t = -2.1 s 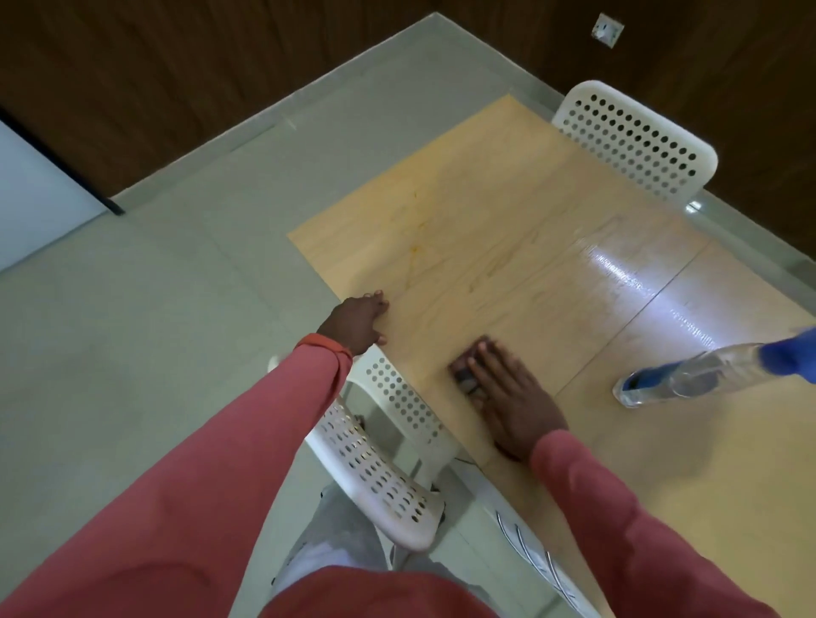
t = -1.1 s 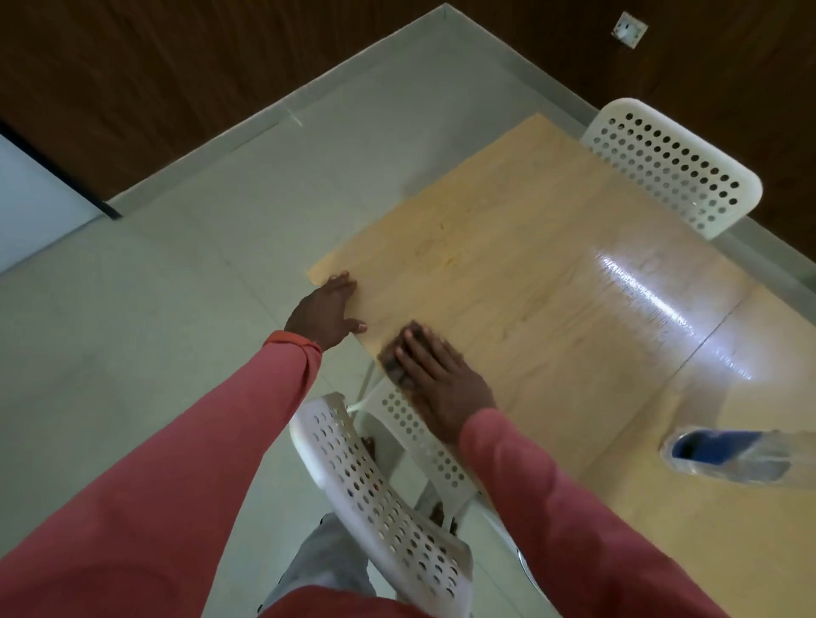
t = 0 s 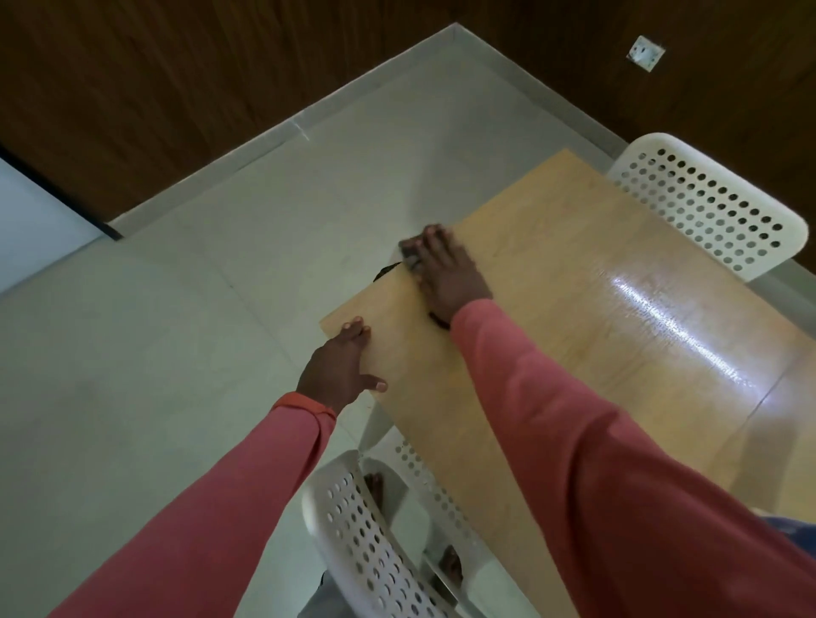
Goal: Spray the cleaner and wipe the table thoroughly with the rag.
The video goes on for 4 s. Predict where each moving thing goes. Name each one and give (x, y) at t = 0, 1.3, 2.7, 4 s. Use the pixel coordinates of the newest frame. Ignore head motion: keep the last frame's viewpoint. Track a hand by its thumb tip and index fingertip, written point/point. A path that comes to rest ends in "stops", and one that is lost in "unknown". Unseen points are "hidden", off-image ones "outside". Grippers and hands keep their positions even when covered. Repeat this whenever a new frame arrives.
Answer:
dark checked rag: (418, 255) (363, 370) (469, 347) (500, 417)
left hand: (385, 380)/(365, 322) (389, 440)/(392, 416) (354, 409)/(373, 363) (420, 424)/(440, 384)
right hand: (421, 272)/(425, 240) (379, 392)/(361, 356) (472, 369)/(471, 331) (508, 441)/(503, 395)

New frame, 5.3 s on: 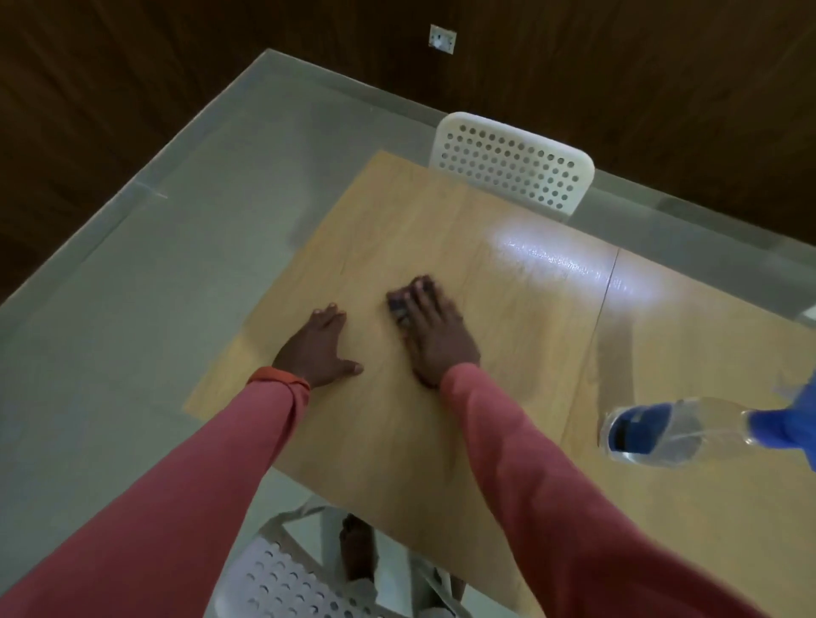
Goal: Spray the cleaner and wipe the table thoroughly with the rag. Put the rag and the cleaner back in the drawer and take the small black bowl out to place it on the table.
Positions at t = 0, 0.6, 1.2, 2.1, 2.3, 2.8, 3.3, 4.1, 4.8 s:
dark checked rag: (408, 307) (399, 242) (447, 206) (338, 310) (373, 380) (250, 390) (430, 503) outside outside
left hand: (362, 365)/(340, 307) (362, 363)/(340, 305) (361, 362)/(341, 301) (343, 382)/(316, 334) (321, 427)/(291, 388) (299, 479)/(294, 452) (372, 527)/(378, 508) outside/(656, 617) outside
right hand: (407, 326)/(412, 296) (398, 250)/(403, 229) (438, 211)/(443, 192) (346, 325)/(339, 295) (387, 405)/(370, 371) (270, 408)/(252, 376) (450, 536)/(430, 489) outside outside

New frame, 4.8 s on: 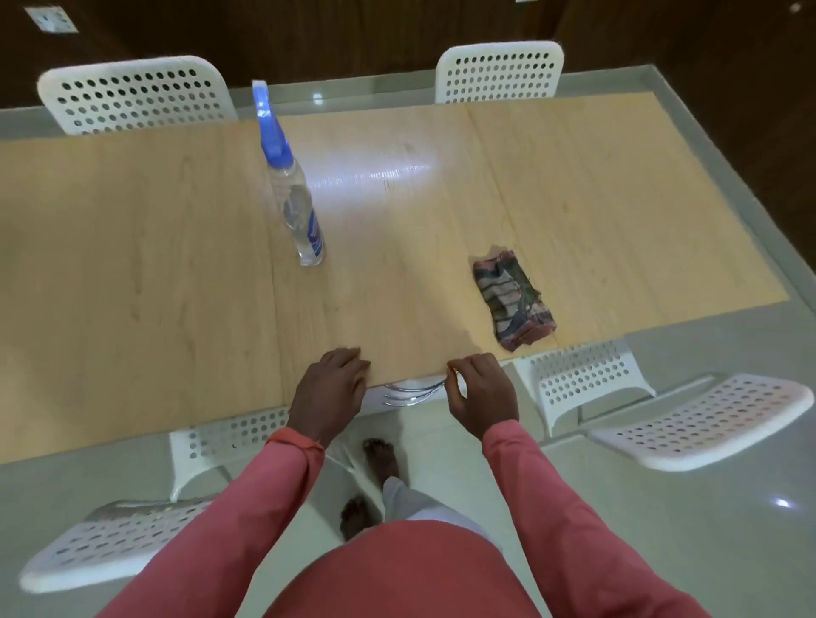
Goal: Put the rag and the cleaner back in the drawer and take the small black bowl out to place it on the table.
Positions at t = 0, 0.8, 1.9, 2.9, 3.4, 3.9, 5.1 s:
dark checked rag: (513, 298) (513, 298) (513, 298) (468, 432) (479, 407) (447, 509) (447, 509)
clear spray bottle with blue nozzle: (292, 191) (292, 191) (292, 191) (292, 191) (292, 191) (292, 191) (461, 416)
white top drawer with metal handle: (414, 386) (424, 385) (438, 477) stops
left hand: (359, 384)/(364, 367) (356, 386)/(357, 357) (349, 385)/(355, 355) (351, 387)/(358, 354) (352, 387)/(359, 356) (307, 385)/(286, 351) (337, 390)/(338, 364)
right hand: (456, 370)/(454, 368) (436, 434)/(429, 400) (458, 375)/(468, 388) (462, 443)/(462, 420) (447, 404)/(457, 409) (299, 277)/(330, 249) (437, 432)/(443, 430)

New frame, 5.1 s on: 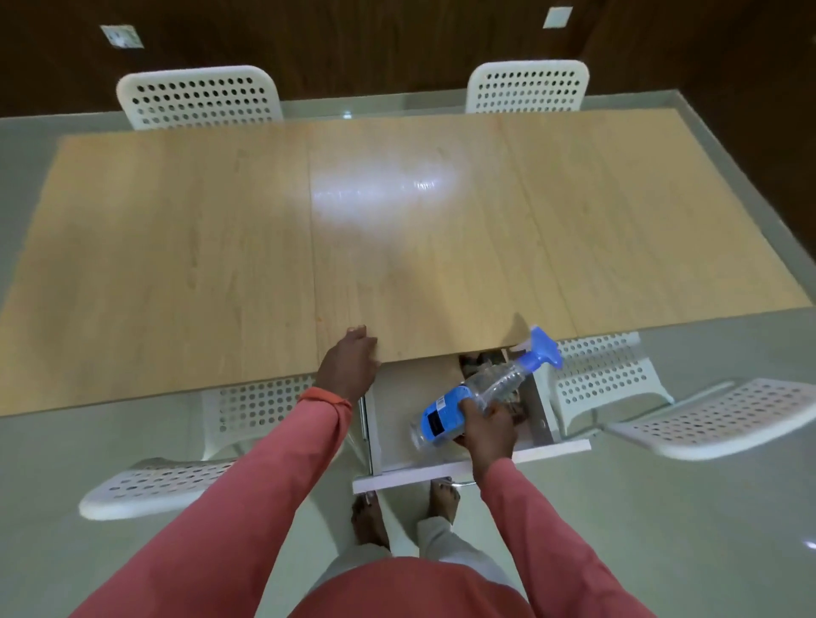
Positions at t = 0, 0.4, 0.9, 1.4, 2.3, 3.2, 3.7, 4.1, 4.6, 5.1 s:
clear spray bottle with blue nozzle: (485, 389) (461, 400) (413, 400) (420, 403) hidden hidden hidden hidden hidden hidden
white top drawer with metal handle: (465, 449) (465, 449) (465, 449) (467, 451) (445, 363) stops
white second drawer with metal handle: hidden hidden hidden hidden (417, 384) (437, 378) (442, 396) (443, 440) stops
black square bowl with straight sides: hidden hidden hidden hidden hidden hidden hidden (437, 383) (442, 398) (471, 410)
right hand: (461, 402)/(466, 403) (432, 411)/(439, 412) (413, 390)/(427, 381) (421, 468)/(428, 462) (426, 373)/(436, 365) (428, 410)/(426, 389) (420, 411)/(428, 423) (445, 396)/(463, 395) (460, 420)/(457, 418) (501, 435)/(504, 434)

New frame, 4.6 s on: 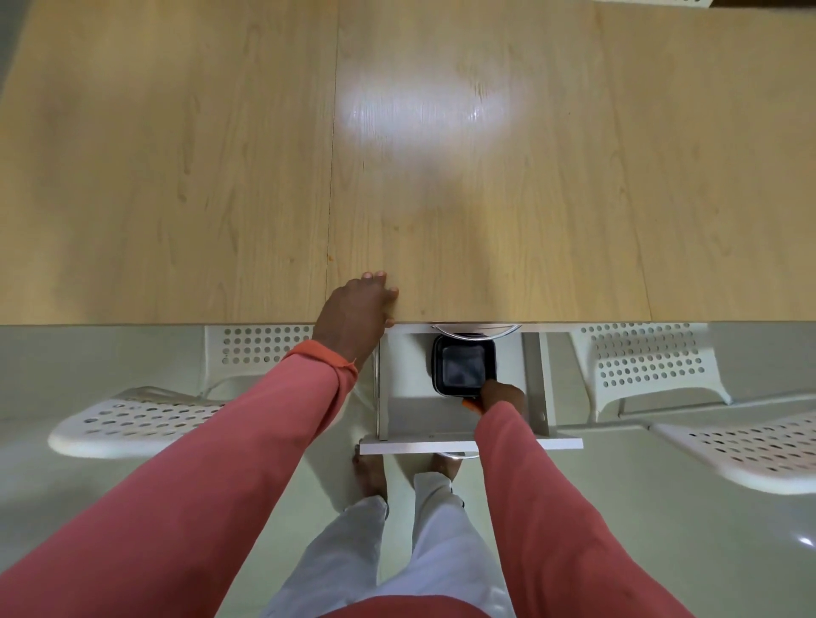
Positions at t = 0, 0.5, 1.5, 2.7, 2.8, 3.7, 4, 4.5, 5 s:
white second drawer with metal handle: (464, 418) (464, 418) (464, 418) (460, 351) (459, 346) (459, 346) hidden hidden hidden
black square bowl with straight sides: (464, 364) (500, 392) (471, 236) (471, 236) (471, 236) (470, 233) (511, 156) (547, 91) (540, 95)
black square bowl with flared sides: hidden hidden hidden hidden hidden hidden (479, 217) (443, 103) (439, 94)
left hand: (379, 311)/(389, 287) (381, 314)/(386, 285) (379, 312)/(384, 289) (383, 311)/(387, 284) (382, 311)/(386, 285) (423, 266)/(426, 254) (442, 233)/(433, 220) (411, 135)/(399, 126) (408, 120)/(396, 120)
right hand: (481, 392)/(478, 390) (533, 427)/(535, 424) (477, 346)/(486, 345) unknown

